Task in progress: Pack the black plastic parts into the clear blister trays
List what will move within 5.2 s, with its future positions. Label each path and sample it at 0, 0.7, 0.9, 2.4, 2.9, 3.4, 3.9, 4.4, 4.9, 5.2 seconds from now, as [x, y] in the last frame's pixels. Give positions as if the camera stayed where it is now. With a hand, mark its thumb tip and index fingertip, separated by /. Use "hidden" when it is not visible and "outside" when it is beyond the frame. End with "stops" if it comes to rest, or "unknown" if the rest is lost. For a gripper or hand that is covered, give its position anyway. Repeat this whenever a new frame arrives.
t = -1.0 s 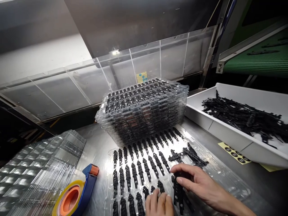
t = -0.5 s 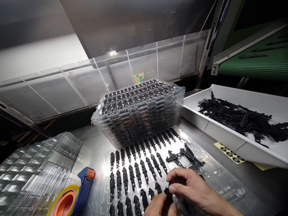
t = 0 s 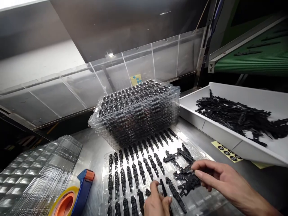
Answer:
small bunch of black plastic parts: [180, 160] [180, 160] [180, 160] [180, 160] [180, 160] [180, 160] [173, 153] [162, 152] [149, 155] [153, 155]
black plastic part: hidden hidden hidden [215, 159] [213, 162] [203, 155] [195, 149] [187, 144] stops
black plastic part: hidden hidden hidden hidden hidden hidden hidden [174, 153] [166, 153] [166, 156]
right hand: [192, 171]/[191, 173] [199, 180]/[196, 182] [197, 179]/[194, 181] [212, 148]/[206, 144] [209, 155]/[201, 153] [201, 158]/[198, 158] [202, 153]/[195, 151] [181, 156]/[181, 159] [175, 158]/[169, 160] [174, 163]/[171, 167]

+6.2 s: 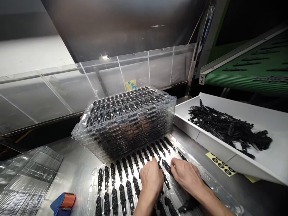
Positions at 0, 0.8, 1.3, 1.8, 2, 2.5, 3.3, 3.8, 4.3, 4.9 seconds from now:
small bunch of black plastic parts: [159, 170] [162, 162] [158, 175] [156, 170] [163, 167] [164, 170] [176, 171] hidden hidden hidden
black plastic part: [183, 158] [183, 158] [183, 158] [183, 158] [183, 158] [183, 158] [183, 158] [183, 158] [183, 158] [197, 158]
black plastic part: [188, 206] [188, 206] [188, 206] [188, 206] [188, 206] [188, 206] [188, 206] [192, 200] [190, 190] [192, 195]
black plastic part: hidden [171, 163] [176, 157] [173, 166] stops
left hand: [157, 169]/[157, 166] [170, 158]/[167, 162] [157, 163]/[157, 161] [163, 161]/[160, 163] [171, 165]/[166, 163] [170, 170]/[164, 165] [175, 178]/[174, 170] [182, 204]/[186, 199] [187, 197]/[187, 195] [192, 199]/[191, 195]
right hand: [174, 164]/[173, 170] [179, 166]/[176, 165] [182, 162]/[180, 164] [178, 170]/[175, 169] [174, 179]/[170, 176] [187, 149]/[185, 157] [185, 168]/[177, 160] [214, 196]/[207, 189] [207, 183]/[201, 179] [206, 161]/[198, 158]

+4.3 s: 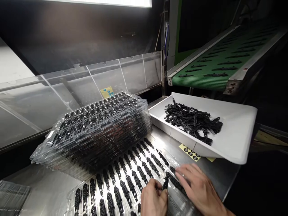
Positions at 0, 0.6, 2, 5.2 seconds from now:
black plastic part: [163, 158] [169, 152] [161, 153] [162, 158]
black plastic part: [165, 184] [168, 188] hidden hidden
left hand: [163, 191]/[162, 190] [169, 191]/[168, 188] [154, 182]/[150, 178] unknown
right hand: [177, 173]/[173, 171] [175, 154]/[170, 152] [158, 153]/[155, 153] [172, 207]/[170, 208]

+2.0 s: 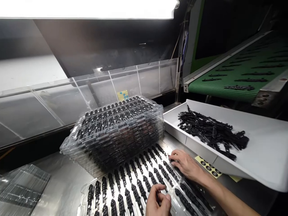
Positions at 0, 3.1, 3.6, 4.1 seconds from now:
black plastic part: [175, 162] [175, 168] stops
right hand: [173, 162]/[168, 161] outside [168, 207]/[159, 201] outside

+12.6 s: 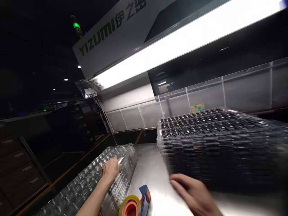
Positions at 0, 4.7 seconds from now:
empty clear blister tray: [83, 183] outside
right hand: [172, 186]/[169, 185] outside

